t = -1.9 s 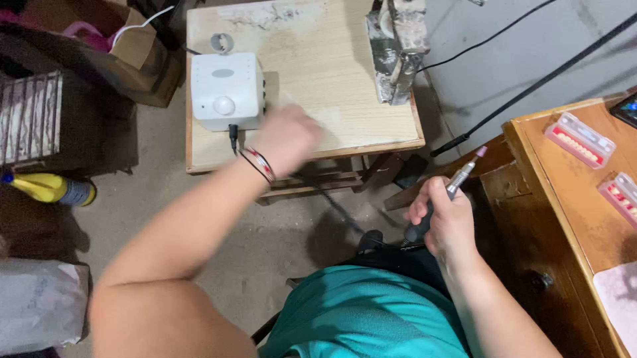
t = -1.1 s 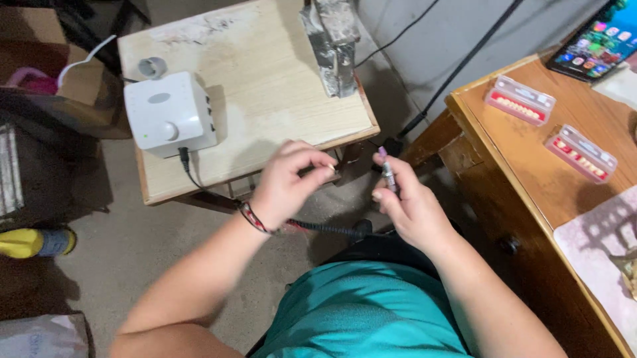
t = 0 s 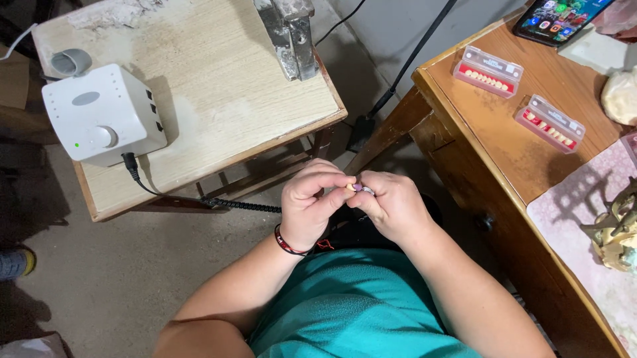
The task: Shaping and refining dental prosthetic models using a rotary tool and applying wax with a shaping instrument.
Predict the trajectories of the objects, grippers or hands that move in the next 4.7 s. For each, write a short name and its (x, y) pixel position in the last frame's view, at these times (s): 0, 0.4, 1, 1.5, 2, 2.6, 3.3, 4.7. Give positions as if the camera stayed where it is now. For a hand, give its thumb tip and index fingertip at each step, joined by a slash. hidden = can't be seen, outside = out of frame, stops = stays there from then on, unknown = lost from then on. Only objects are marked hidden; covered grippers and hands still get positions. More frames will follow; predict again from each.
right hand: (345, 200)/(362, 197) (348, 196)/(363, 195) (350, 192)/(362, 193) (349, 190)/(364, 192) (349, 189)/(369, 191) (349, 192)/(364, 190) (349, 190)/(362, 197) (350, 183)/(358, 197)

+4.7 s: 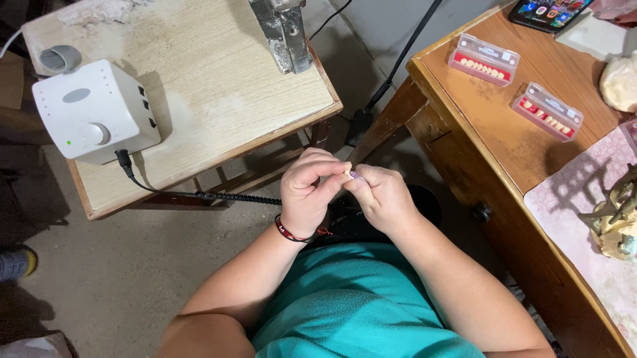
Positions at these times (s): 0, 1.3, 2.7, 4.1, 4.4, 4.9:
right hand: (345, 175)/(354, 189) (347, 181)/(365, 180) (345, 180)/(363, 182) (348, 179)/(360, 184) stops

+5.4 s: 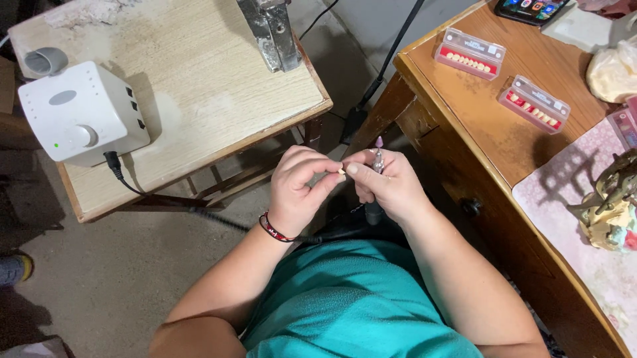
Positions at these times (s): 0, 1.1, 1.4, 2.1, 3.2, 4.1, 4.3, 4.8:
rotary handpiece with pink bur: (376, 186) (381, 196) (378, 194) (372, 172) (344, 161) (201, 163) hidden hidden
small artificial tooth: (341, 172) (346, 178) (347, 181) hidden (334, 209) hidden hidden hidden
left hand: (344, 172)/(338, 164) (343, 174)/(347, 170) (345, 178)/(352, 173) (278, 173)/(278, 176) (333, 211)/(334, 207) (322, 146)/(321, 141) (513, 235)/(507, 235) outside
right hand: (348, 167)/(346, 170) (352, 179)/(353, 180) (350, 180)/(352, 183) (348, 177)/(369, 183) (332, 146)/(330, 109) (537, 297)/(537, 281) outside outside

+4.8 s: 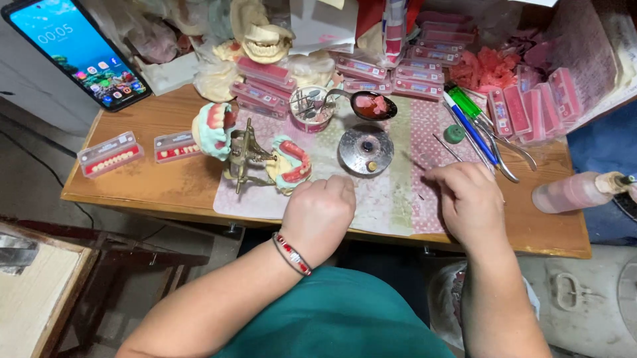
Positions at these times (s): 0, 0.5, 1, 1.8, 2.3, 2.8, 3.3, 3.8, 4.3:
metal wax shaping instrument: (418, 165) (451, 155) (417, 136) (384, 90) (311, 119) (307, 127) (378, 90) (320, 107) (290, 120)
articulator with upper and lower denture models: (249, 154) (249, 154) (278, 159) stops
left hand: (342, 193)/(345, 186) (212, 165)/(143, 92) (273, 162)/(246, 89) (278, 147)/(234, 97) (274, 151)/(226, 100) (276, 151)/(226, 101) stops
right hand: (438, 179)/(427, 178) (437, 173)/(432, 156) (453, 166)/(443, 165) (461, 147)/(450, 145) (388, 199)/(379, 191) (379, 209)/(367, 203) (458, 145)/(439, 140) (401, 196)/(387, 184) (366, 206)/(351, 194)

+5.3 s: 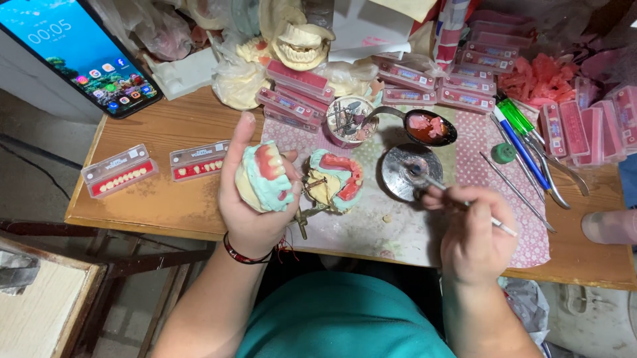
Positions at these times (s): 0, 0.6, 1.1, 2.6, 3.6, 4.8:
metal wax shaping instrument: (463, 202) (474, 196) (474, 197) (459, 226) (402, 240) (394, 238)
right hand: (480, 205)/(459, 198) (478, 193)/(471, 190) (478, 193)/(471, 192) (459, 228)/(446, 216) (404, 247)/(386, 227) (400, 253)/(380, 231)

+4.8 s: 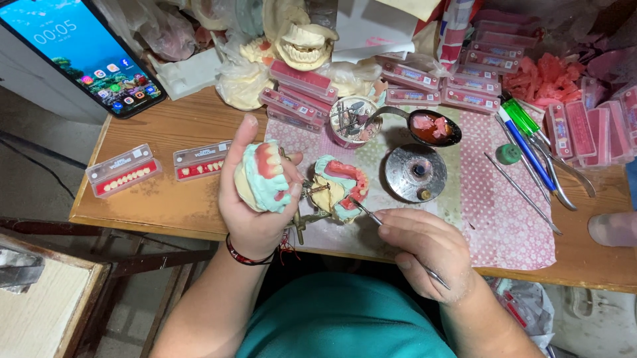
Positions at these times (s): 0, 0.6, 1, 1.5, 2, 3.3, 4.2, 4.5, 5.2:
small artificial tooth: (391, 220) (391, 220) (391, 220) (391, 220) (391, 220) (391, 220) (391, 220) (391, 223) (355, 213)
metal wax shaping instrument: (397, 240) (403, 240) (405, 243) (435, 220) (431, 220) (526, 181) (478, 209) stops
articulator with upper and lower denture models: (299, 184) (297, 184) (299, 184) (296, 185) (298, 190) (316, 188) (311, 190) stops
left hand: (300, 183)/(249, 124) (300, 181)/(248, 122) (303, 180)/(246, 120) (297, 180)/(242, 117) (298, 184)/(244, 121) (319, 188)/(283, 123) (313, 185)/(282, 116) (316, 187)/(284, 117) (314, 188)/(286, 120)
right hand: (403, 255)/(384, 232) (405, 251)/(383, 233) (408, 250)/(383, 234) (446, 230)/(434, 218) (437, 224)/(420, 214) (517, 177)/(507, 167) (428, 223)/(425, 219) (394, 229)/(389, 215) (355, 221)/(353, 214)

